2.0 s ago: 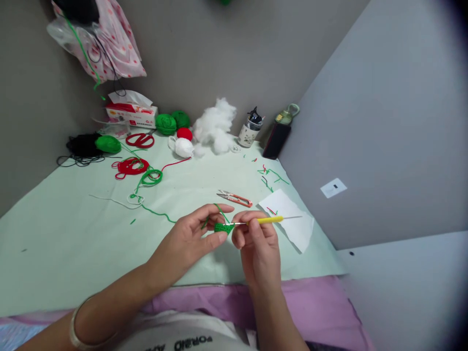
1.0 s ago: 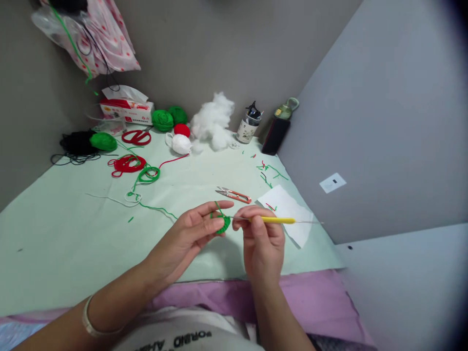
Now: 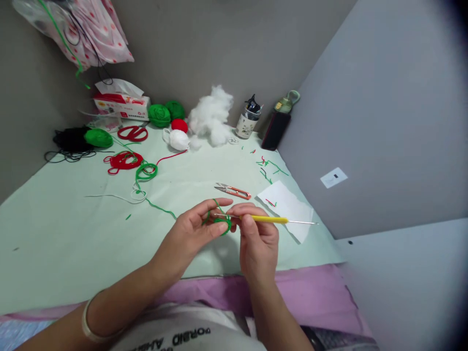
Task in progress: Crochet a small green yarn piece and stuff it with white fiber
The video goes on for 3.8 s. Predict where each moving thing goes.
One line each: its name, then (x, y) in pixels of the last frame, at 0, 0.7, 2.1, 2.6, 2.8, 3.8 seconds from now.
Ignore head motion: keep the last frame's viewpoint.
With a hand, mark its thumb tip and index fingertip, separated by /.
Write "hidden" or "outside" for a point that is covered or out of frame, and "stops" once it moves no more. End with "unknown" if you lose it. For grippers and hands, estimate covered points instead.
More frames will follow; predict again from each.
yellow-handled crochet hook: (268, 219) (263, 243) (271, 216) (237, 271) (283, 229) (274, 224)
left hand: (230, 221)/(231, 201) (229, 231)/(227, 199) (225, 223)/(224, 197) (231, 222)/(224, 196) (228, 217)/(229, 197) (233, 222)/(235, 202)
right hand: (246, 213)/(237, 214) (236, 235)/(228, 230) (258, 216)/(245, 221) (229, 236)/(218, 228) (259, 223)/(248, 222) (249, 218)/(240, 218)

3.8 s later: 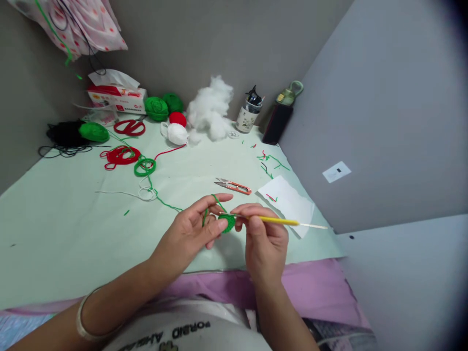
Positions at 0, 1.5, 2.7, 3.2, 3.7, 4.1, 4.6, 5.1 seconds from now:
yellow-handled crochet hook: (275, 220) (274, 212) (282, 222) (272, 211) (244, 266) (276, 222) (269, 210) (271, 220)
small green crochet piece: (227, 222) (223, 224) (221, 218) (225, 222) (220, 220) (227, 226) (221, 232) (229, 226)
left hand: (231, 218)/(234, 197) (227, 217)/(228, 194) (227, 213)/(231, 201) (226, 218)/(228, 200) (225, 225)/(228, 199) (228, 222)/(233, 199) (225, 224)/(236, 207) (233, 227)/(233, 204)
right hand: (249, 214)/(239, 214) (259, 210)/(247, 214) (258, 216)/(249, 216) (256, 207)/(244, 213) (226, 234)/(217, 223) (254, 215)/(242, 218) (258, 208)/(246, 216) (248, 215)/(237, 216)

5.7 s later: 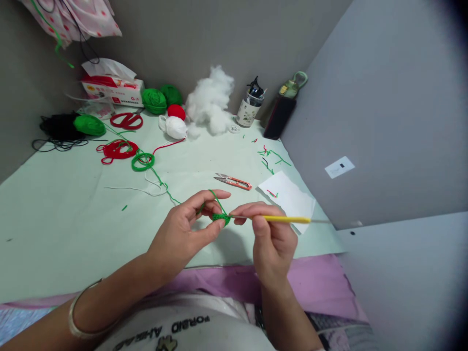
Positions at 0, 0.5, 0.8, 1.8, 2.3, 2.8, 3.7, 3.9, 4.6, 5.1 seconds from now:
yellow-handled crochet hook: (281, 219) (286, 219) (255, 252) (275, 209) (243, 266) (280, 215) (277, 215) (275, 208) (283, 215) (279, 227)
left hand: (224, 218)/(228, 196) (229, 214)/(232, 192) (231, 213)/(229, 188) (229, 220)/(231, 198) (224, 219)/(231, 197) (229, 217)/(233, 194) (231, 217)/(236, 200) (231, 221)/(234, 200) (229, 213)/(235, 194) (227, 211)/(238, 201)
right hand: (255, 216)/(241, 215) (261, 214)/(248, 213) (231, 224)/(223, 214) (256, 209)/(244, 213) (227, 230)/(217, 221) (259, 212)/(248, 216) (255, 210)/(244, 211) (261, 206)/(249, 210) (262, 211)/(249, 211) (251, 217)/(243, 212)

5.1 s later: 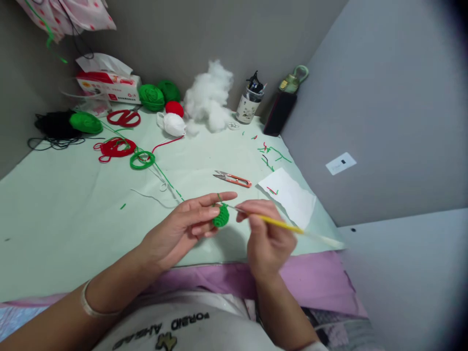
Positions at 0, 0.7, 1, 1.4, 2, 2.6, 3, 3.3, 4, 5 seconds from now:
yellow-handled crochet hook: (278, 223) (273, 205) (273, 205) (277, 229) (269, 218) (266, 212) (272, 204) (278, 212) (260, 257) (273, 219)
small green crochet piece: (221, 216) (221, 218) (222, 216) (217, 216) (221, 216) (225, 219) (223, 219) (219, 217) (224, 222) (232, 226)
left hand: (225, 208)/(236, 197) (228, 218)/(231, 197) (231, 218)/(232, 195) (226, 216)/(227, 193) (229, 213)/(232, 193) (228, 213)/(234, 195) (228, 220)/(232, 200) (221, 218)/(230, 199) (226, 209)/(232, 194) (237, 227)/(238, 195)
right hand: (249, 214)/(241, 209) (254, 203)/(242, 208) (254, 203)/(243, 205) (247, 219)/(234, 218) (242, 210)/(230, 206) (244, 205)/(234, 204) (255, 203)/(243, 207) (254, 211)/(241, 212) (233, 228)/(225, 220) (249, 215)/(239, 213)

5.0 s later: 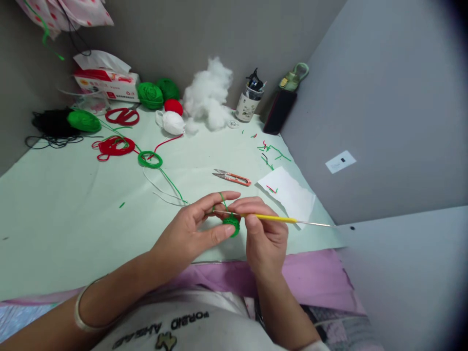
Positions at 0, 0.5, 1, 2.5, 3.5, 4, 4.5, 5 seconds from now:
yellow-handled crochet hook: (273, 218) (270, 215) (273, 202) (270, 217) (275, 228) (235, 273) (274, 220) (273, 205)
small green crochet piece: (232, 225) (232, 225) (224, 222) (229, 221) (219, 218) (225, 220) stops
left hand: (237, 226)/(238, 195) (233, 224)/(230, 184) (225, 222)/(228, 188) (232, 213)/(236, 192) (220, 217)/(232, 207) (230, 221)/(231, 195) (233, 220)/(235, 197) (232, 221)/(238, 198)
right hand: (249, 215)/(239, 213) (244, 213)/(238, 212) (255, 204)/(246, 208) (247, 210)/(240, 210) (243, 223)/(231, 220) (223, 230)/(206, 230) (247, 214)/(238, 216) (260, 205)/(250, 212)

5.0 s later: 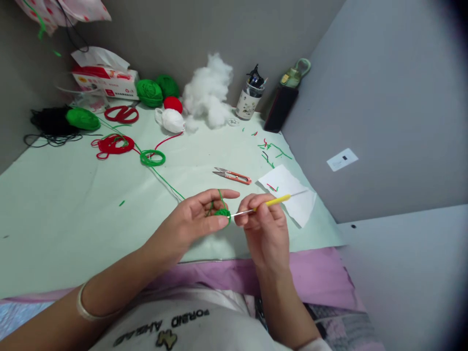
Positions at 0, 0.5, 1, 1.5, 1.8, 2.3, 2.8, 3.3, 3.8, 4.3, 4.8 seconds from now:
yellow-handled crochet hook: (273, 202) (269, 218) (275, 200) (271, 244) (279, 244) (253, 268) (280, 232) (243, 265) (274, 212) (284, 213) (273, 205)
small green crochet piece: (223, 215) (231, 223) (223, 217) (216, 216) (217, 214) (221, 211) (218, 212) (225, 216) (225, 221) (216, 217) (227, 221)
left hand: (232, 218)/(238, 195) (234, 223)/(229, 180) (229, 219)/(229, 183) (218, 217)/(230, 189) (217, 215)/(230, 189) (225, 212)/(227, 185) (220, 214)/(228, 188) (227, 211)/(229, 188) (229, 215)/(236, 194) (218, 206)/(235, 195) (229, 220)/(235, 196)
right hand: (260, 202)/(250, 209) (242, 213)/(233, 212) (260, 199)/(249, 206) (238, 229)/(227, 226) (246, 229)/(234, 225) (231, 227)/(220, 224) (248, 218)/(238, 217) (228, 225)/(219, 222) (252, 209)/(243, 211) (263, 210)/(251, 210) (254, 204)/(245, 206)

